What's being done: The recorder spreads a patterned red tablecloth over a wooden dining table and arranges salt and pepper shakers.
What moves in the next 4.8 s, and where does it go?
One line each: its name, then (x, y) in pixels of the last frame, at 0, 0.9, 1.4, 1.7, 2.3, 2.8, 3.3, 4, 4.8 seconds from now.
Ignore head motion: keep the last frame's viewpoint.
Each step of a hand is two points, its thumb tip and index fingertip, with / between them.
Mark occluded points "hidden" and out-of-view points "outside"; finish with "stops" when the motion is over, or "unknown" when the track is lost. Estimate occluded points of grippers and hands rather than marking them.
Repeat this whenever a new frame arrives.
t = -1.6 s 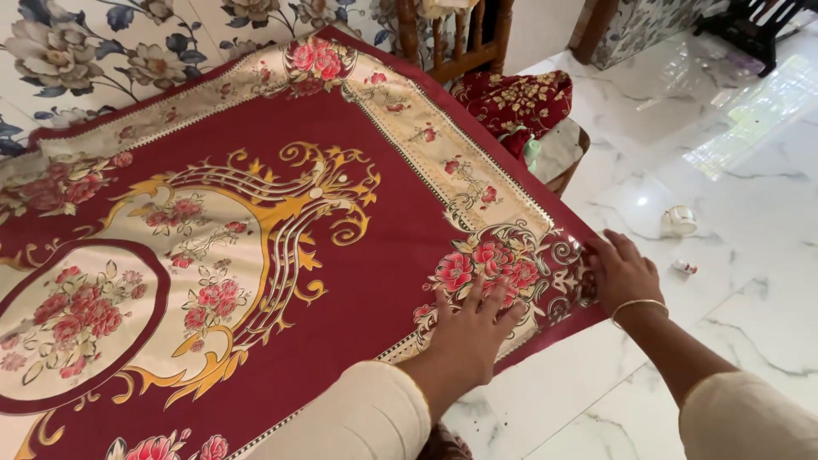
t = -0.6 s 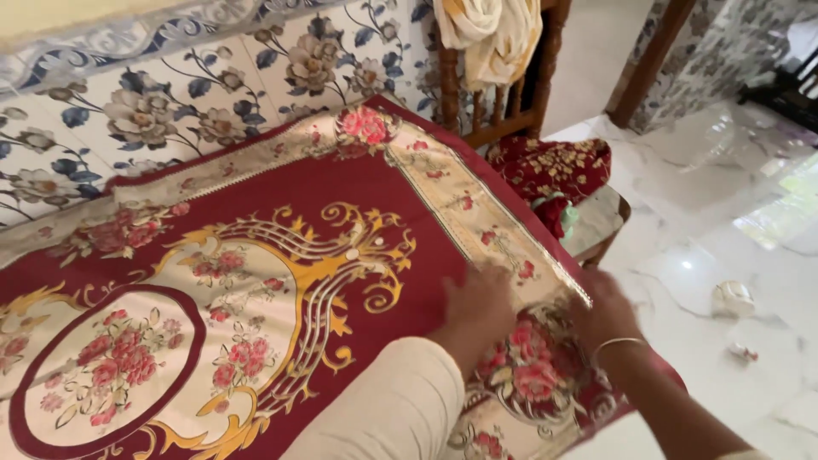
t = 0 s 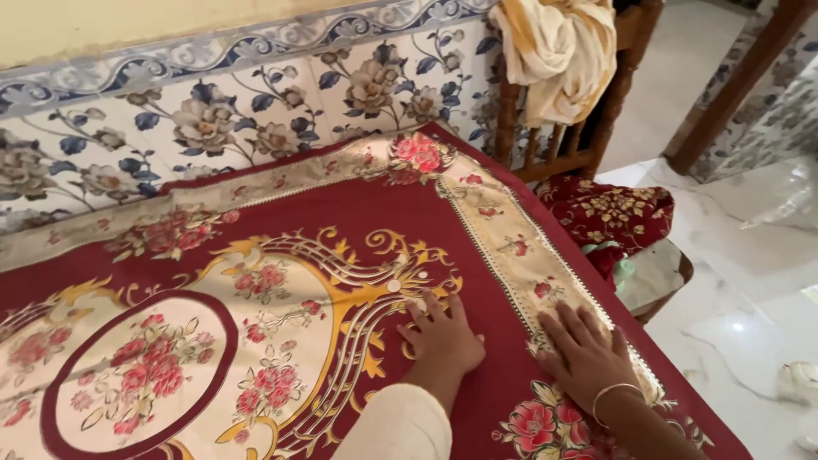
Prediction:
red floral tablecloth: (268, 319) (269, 325) (226, 360) (192, 372) (180, 376) (220, 335) (265, 284) (255, 273) (280, 259)
left hand: (479, 336)/(448, 291) (468, 344)/(424, 300) (440, 343)/(403, 297) (432, 338)/(407, 302) (390, 308)/(377, 285) (399, 262)/(390, 247) (396, 214)/(383, 204) (386, 193)/(362, 181) (378, 181)/(353, 172)
right hand: (540, 353)/(544, 314) (559, 339)/(578, 308) (549, 326)/(559, 284) (532, 275)/(544, 293) (548, 289)/(556, 300) (538, 264)/(545, 249) (467, 180)/(461, 167) (465, 140)/(453, 134) (412, 170)/(411, 151)

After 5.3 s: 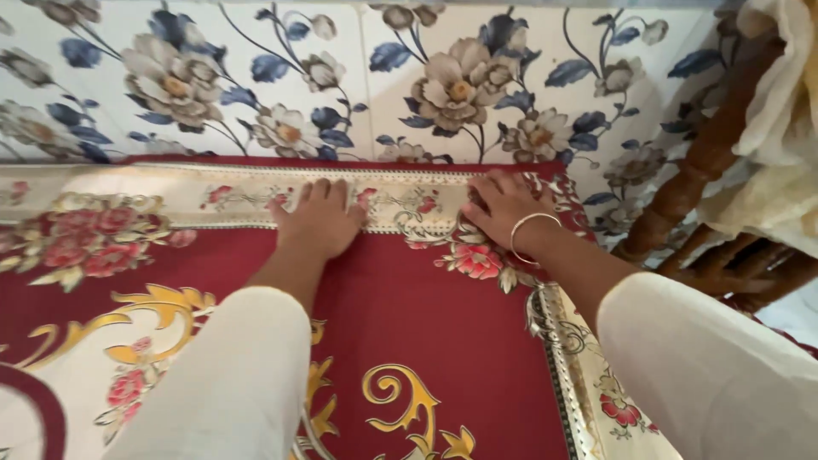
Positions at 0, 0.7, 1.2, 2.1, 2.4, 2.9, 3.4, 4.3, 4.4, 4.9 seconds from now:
red floral tablecloth: (345, 307) (341, 306) (339, 305) (239, 319) (199, 362) (103, 429) (76, 437) (48, 457) (25, 459) outside
left hand: (361, 203)/(341, 180) (353, 189)/(323, 157) (349, 181)/(320, 158) (345, 244)/(328, 223) (366, 387)/(338, 332) outside outside outside outside outside
right hand: (465, 212)/(474, 184) (430, 186)/(457, 161) (430, 186)/(457, 168) (493, 247)/(515, 206) (555, 313)/(579, 264) outside outside outside outside outside

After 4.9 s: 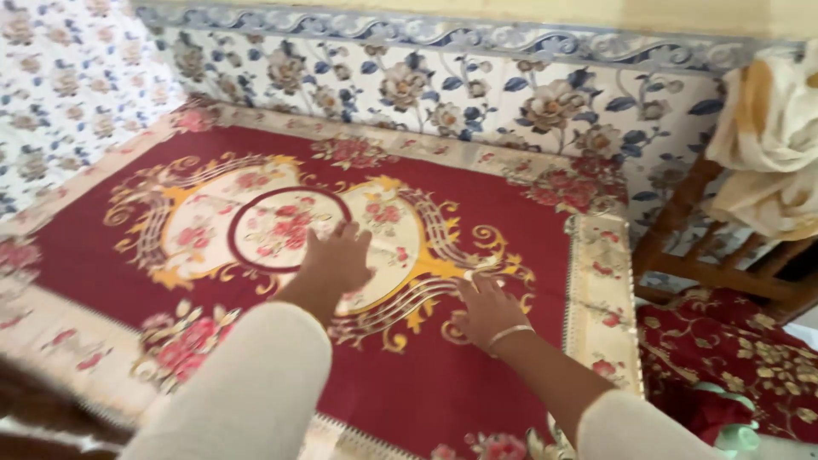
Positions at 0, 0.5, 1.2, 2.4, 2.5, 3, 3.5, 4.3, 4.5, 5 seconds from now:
red floral tablecloth: (294, 243) (294, 243) (294, 243) (303, 230) (300, 230) (292, 221) (272, 232) (276, 223) (278, 220) (286, 219)
left hand: (372, 273)/(364, 233) (188, 265)/(188, 223) (56, 224)/(72, 193) (88, 209)/(117, 180) (85, 208)/(116, 180) (82, 201)/(116, 174) (92, 181)/(99, 170) (76, 168)/(74, 190) (78, 168)/(75, 191) (82, 170)/(82, 196)
right hand: (456, 318)/(460, 280) (315, 313)/(324, 283) (142, 261)/(160, 236) (108, 224)/(135, 198) (106, 224)/(136, 202) (73, 225)/(102, 216) (82, 205)/(109, 186) (90, 194)/(119, 181) stops

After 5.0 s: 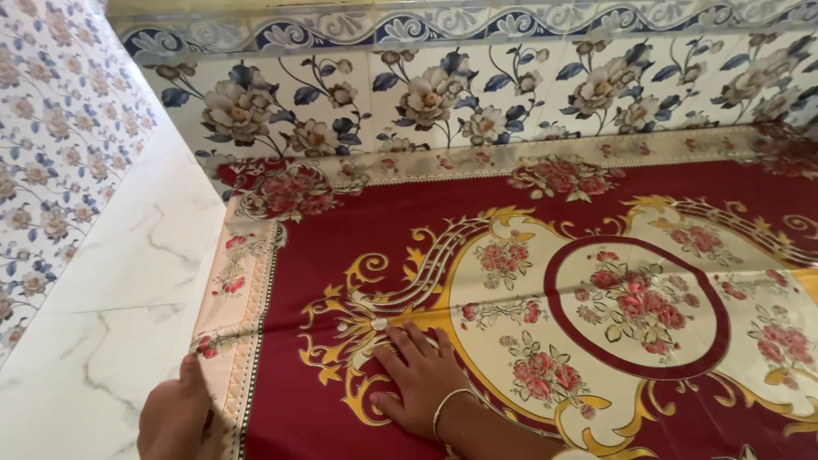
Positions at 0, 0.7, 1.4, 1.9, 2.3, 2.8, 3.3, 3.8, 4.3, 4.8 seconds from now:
red floral tablecloth: (575, 300) (574, 290) (592, 294) (616, 314) (616, 314) (684, 390) (708, 399) (763, 416) outside (765, 407)
left hand: (189, 357)/(193, 400) (519, 382)/(474, 331) (536, 415)/(502, 363) outside/(773, 358) outside outside outside outside outside outside/(751, 429)
right hand: (377, 399)/(382, 349) (620, 328)/(636, 301) (657, 350)/(678, 318) (816, 336)/(808, 302) outside outside outside outside outside outside

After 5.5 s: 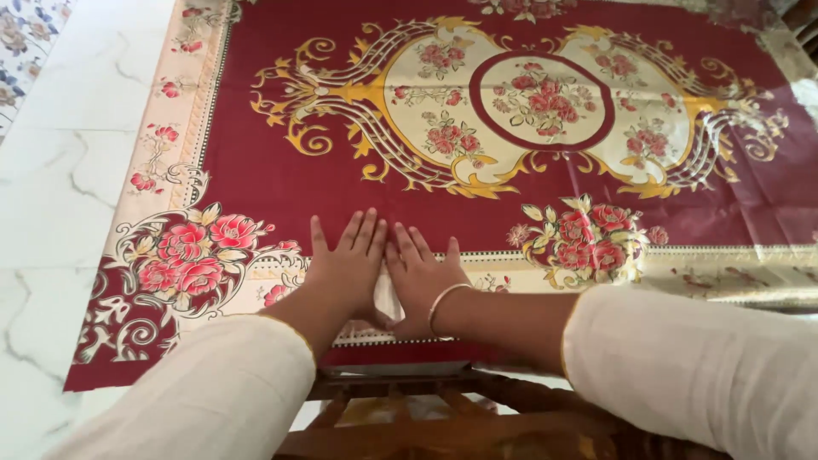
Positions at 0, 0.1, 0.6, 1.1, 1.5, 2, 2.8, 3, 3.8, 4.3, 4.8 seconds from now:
red floral tablecloth: (486, 153) (480, 156) (481, 154) (497, 144) (515, 129) (458, 107) stops
left hand: (388, 336)/(379, 226) (390, 338)/(376, 229) (363, 355)/(375, 251) (358, 334)/(377, 248) (373, 353)/(398, 239) (414, 272)/(390, 264) outside outside outside outside outside
right hand: (394, 341)/(396, 249) (381, 330)/(390, 256) (418, 320)/(394, 249) (429, 333)/(398, 251) (436, 342)/(412, 244) (447, 272)/(444, 246) outside outside outside outside outside

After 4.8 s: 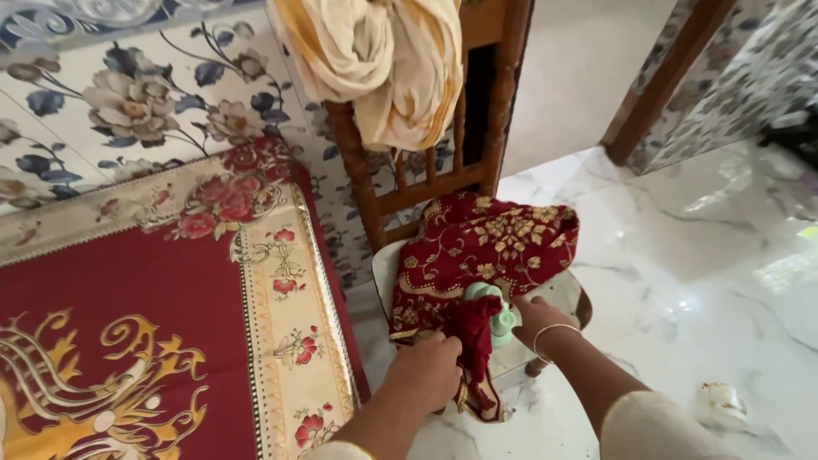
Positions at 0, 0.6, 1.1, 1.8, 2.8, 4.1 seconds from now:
mint green salt and pepper shaker set: (497, 317) (486, 305) (480, 301) (534, 299) (57, 388) (4, 455)
left hand: (458, 374)/(450, 361) (453, 357)/(446, 348) (456, 361)/(448, 357) (449, 320)/(442, 305) outside outside
right hand: (515, 334)/(513, 304) (488, 315)/(491, 275) (484, 299)/(482, 272) (538, 301)/(536, 250) outside outside

